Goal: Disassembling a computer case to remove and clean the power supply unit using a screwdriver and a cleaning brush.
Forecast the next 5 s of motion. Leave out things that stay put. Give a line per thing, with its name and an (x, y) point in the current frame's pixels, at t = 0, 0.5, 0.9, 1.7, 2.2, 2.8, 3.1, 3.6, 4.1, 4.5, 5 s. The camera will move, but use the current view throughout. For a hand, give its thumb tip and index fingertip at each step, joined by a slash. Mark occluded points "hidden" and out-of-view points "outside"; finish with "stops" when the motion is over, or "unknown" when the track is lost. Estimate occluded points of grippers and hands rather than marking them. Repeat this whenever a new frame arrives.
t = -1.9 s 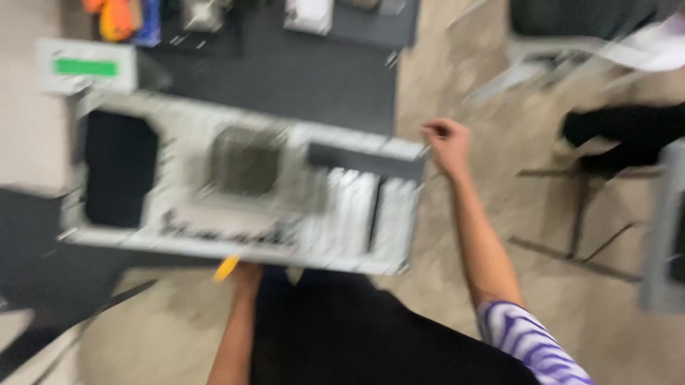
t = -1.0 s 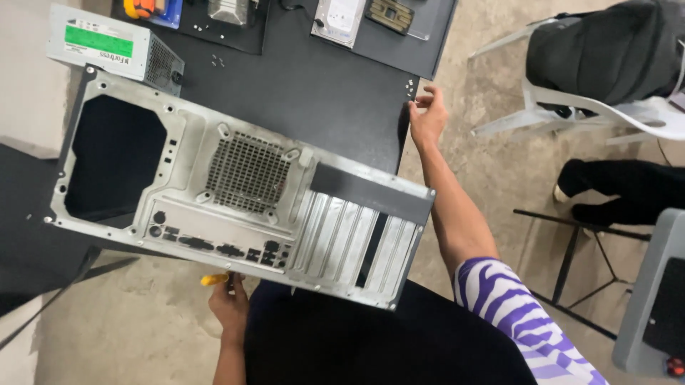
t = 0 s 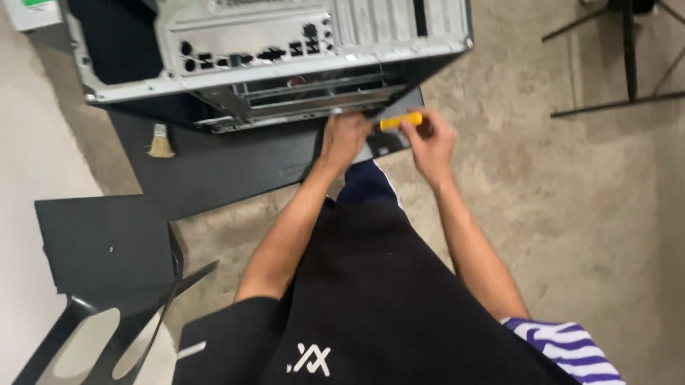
yellow-handled screwdriver: (394, 123) (390, 102) (392, 104) (393, 106) (391, 105) hidden hidden hidden hidden hidden hidden
left hand: (369, 126)/(370, 127) (377, 114)/(373, 96) (378, 109)/(375, 99) (377, 108)/(369, 98) (374, 109)/(365, 98) (373, 107)/(373, 103) (377, 108)/(372, 109) (372, 109)/(373, 109) (375, 115)/(372, 113) stops
right hand: (400, 122)/(407, 115) (391, 102)/(392, 88) (392, 105)/(393, 92) (394, 106)/(396, 98) (393, 104)/(394, 94) (380, 105)/(383, 98) (375, 116)/(376, 100) (378, 126)/(381, 110) (371, 123)/(383, 107) (380, 114)/(377, 111) (381, 112)/(385, 114)

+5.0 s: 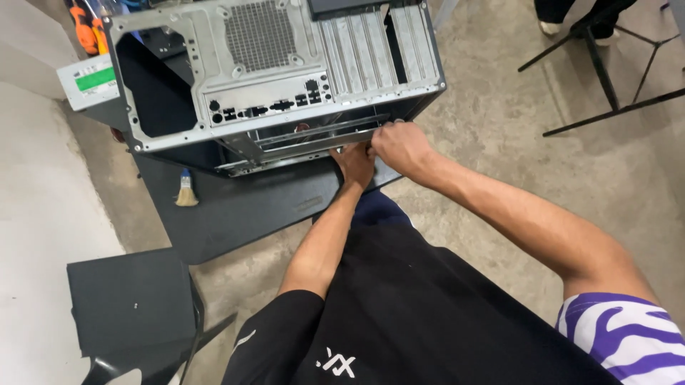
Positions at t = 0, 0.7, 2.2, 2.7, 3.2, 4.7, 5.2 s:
yellow-handled screwdriver: hidden hidden hidden hidden (385, 140) (409, 194) (410, 197)
right hand: (381, 140)/(385, 141) (391, 143)/(396, 150) (380, 144)/(383, 145) (397, 138)/(396, 134) (397, 139)/(400, 139) (422, 193)/(425, 190) (423, 196)/(426, 194)

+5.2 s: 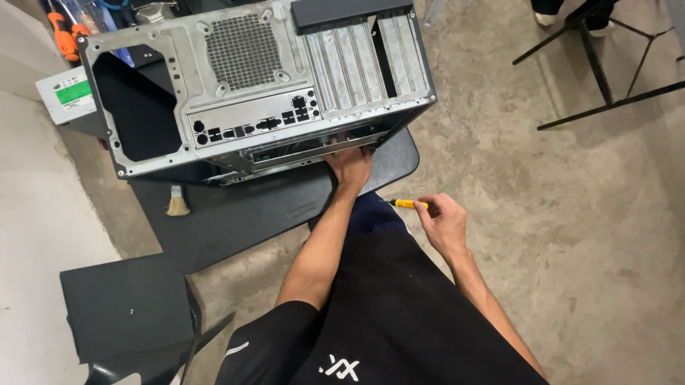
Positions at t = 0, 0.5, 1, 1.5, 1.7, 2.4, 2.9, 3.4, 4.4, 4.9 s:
yellow-handled screwdriver: (402, 203) (406, 207) (404, 209) (389, 224) (389, 227) (388, 228) (401, 221) (456, 190) outside outside
left hand: (367, 146)/(355, 142) (368, 143)/(358, 147) (367, 144)/(358, 148) (369, 149)/(366, 148) (367, 147)/(361, 154) (370, 148)/(363, 148) (374, 155)/(368, 156) (434, 170)/(428, 163) outside outside
right hand: (416, 202)/(419, 199) (419, 205)/(422, 203) (417, 209)/(420, 207) (403, 224)/(406, 223) (401, 225)/(405, 223) (400, 226)/(405, 224) (434, 205)/(425, 213) (434, 172)/(440, 169) outside outside

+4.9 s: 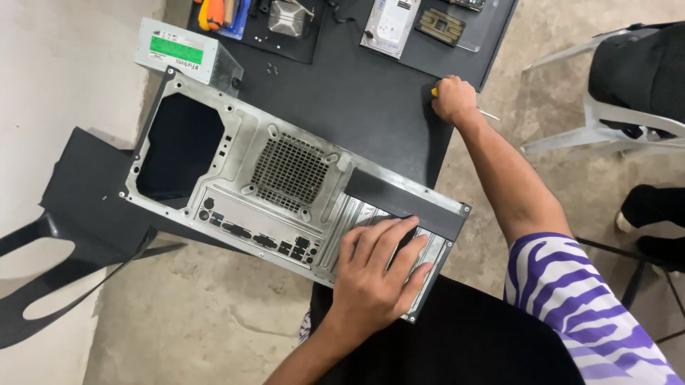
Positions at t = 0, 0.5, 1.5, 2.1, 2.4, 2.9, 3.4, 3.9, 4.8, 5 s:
metal computer case: (294, 195) (294, 195) (294, 195) (294, 195) (294, 195) (294, 195) (294, 195) (302, 178) (166, 288) (202, 276)
yellow-handled screwdriver: (449, 98) (428, 145) (431, 130) (451, 146) (470, 121) (465, 118) (426, 157) hidden hidden hidden
left hand: (430, 255)/(423, 239) (428, 262)/(419, 239) (425, 269)/(419, 251) (426, 266)/(420, 249) (426, 265)/(421, 248) (426, 259)/(420, 242) (428, 289)/(428, 278) (208, 201)/(157, 168) (79, 226)/(130, 201) (104, 212)/(175, 194)
right hand: (440, 102)/(441, 99) (407, 144)/(406, 144) (426, 128)/(427, 126) (444, 141)/(441, 135) (461, 112)/(463, 110) (459, 106)/(457, 104) (411, 151)/(411, 147) (406, 188)/(407, 177) (476, 267)/(486, 233) (497, 285)/(512, 242)

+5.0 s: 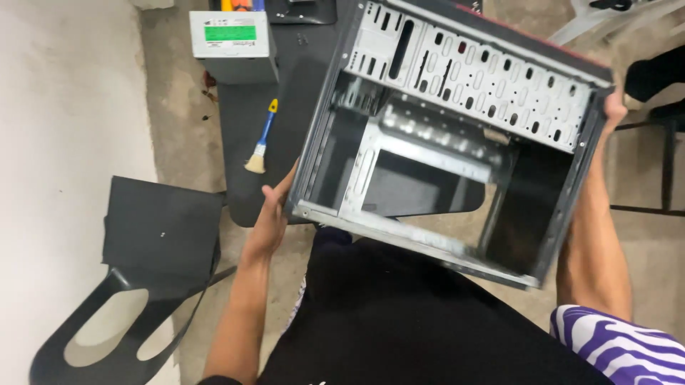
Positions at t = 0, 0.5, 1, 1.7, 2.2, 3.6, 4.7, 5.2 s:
metal computer case: (449, 144) (468, 104) (395, 136) (393, 145) stops
red and black front panel: (524, 37) (485, 1) (436, 83) (406, 136) (406, 136) (369, 193) (111, 310) (160, 270)
yellow-handled screwdriver: hidden hidden (554, 204) (424, 316) (436, 141) (390, 158) stops
left hand: (260, 184)/(303, 157) (323, 160)/(313, 136) (316, 123)/(306, 106) (261, 78)/(270, 69) (372, 174)/(329, 120) (329, 249)/(260, 149) (153, 300)/(156, 258) (169, 295)/(176, 259)
right hand: (629, 125)/(621, 89) (674, 91)/(660, 23) (525, 217)/(555, 176) (406, 309)/(392, 274) (447, 117)/(450, 116) (453, 106)/(438, 76) (193, 328)/(188, 328) (233, 198)/(225, 179)

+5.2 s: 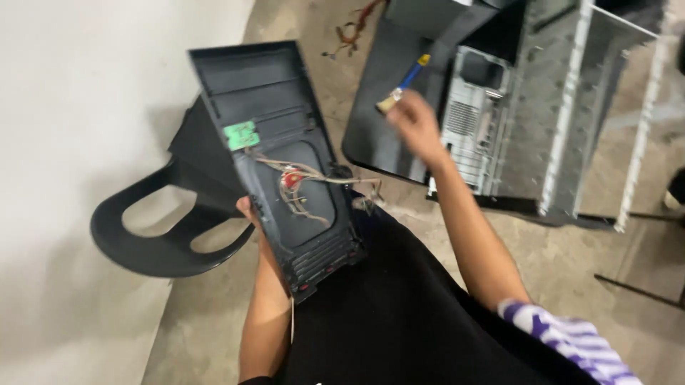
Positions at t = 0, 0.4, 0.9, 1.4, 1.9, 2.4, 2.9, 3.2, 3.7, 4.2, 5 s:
red and black front panel: (278, 160) (264, 145) (297, 83) (328, 103) (344, 84) (339, 108) (338, 151) (349, 172) (397, 180) (388, 140) (375, 135)
blue and yellow cleaning brush: (405, 83) (400, 91) outside (320, 25) outside (381, 77) (390, 168) (406, 197) (381, 223) (377, 276) (452, 242)
left hand: (276, 187)/(291, 158) (243, 191)/(252, 162) (245, 91)/(240, 55) (307, 75)/(303, 32) (296, 69)/(299, 33) (290, 85)/(294, 46) (297, 130)/(304, 87) (315, 157)/(326, 113) (354, 153)/(361, 115) (334, 100)/(326, 52) (309, 103)/(294, 53)
right hand: (393, 115)/(391, 96) (392, 103)/(403, 91) outside (339, 33)/outside outside (361, 59)/(361, 60) (401, 171)/(383, 152) (438, 200)/(410, 180) (370, 233)/(364, 212) (366, 278)/(353, 265) (423, 239)/(412, 235)

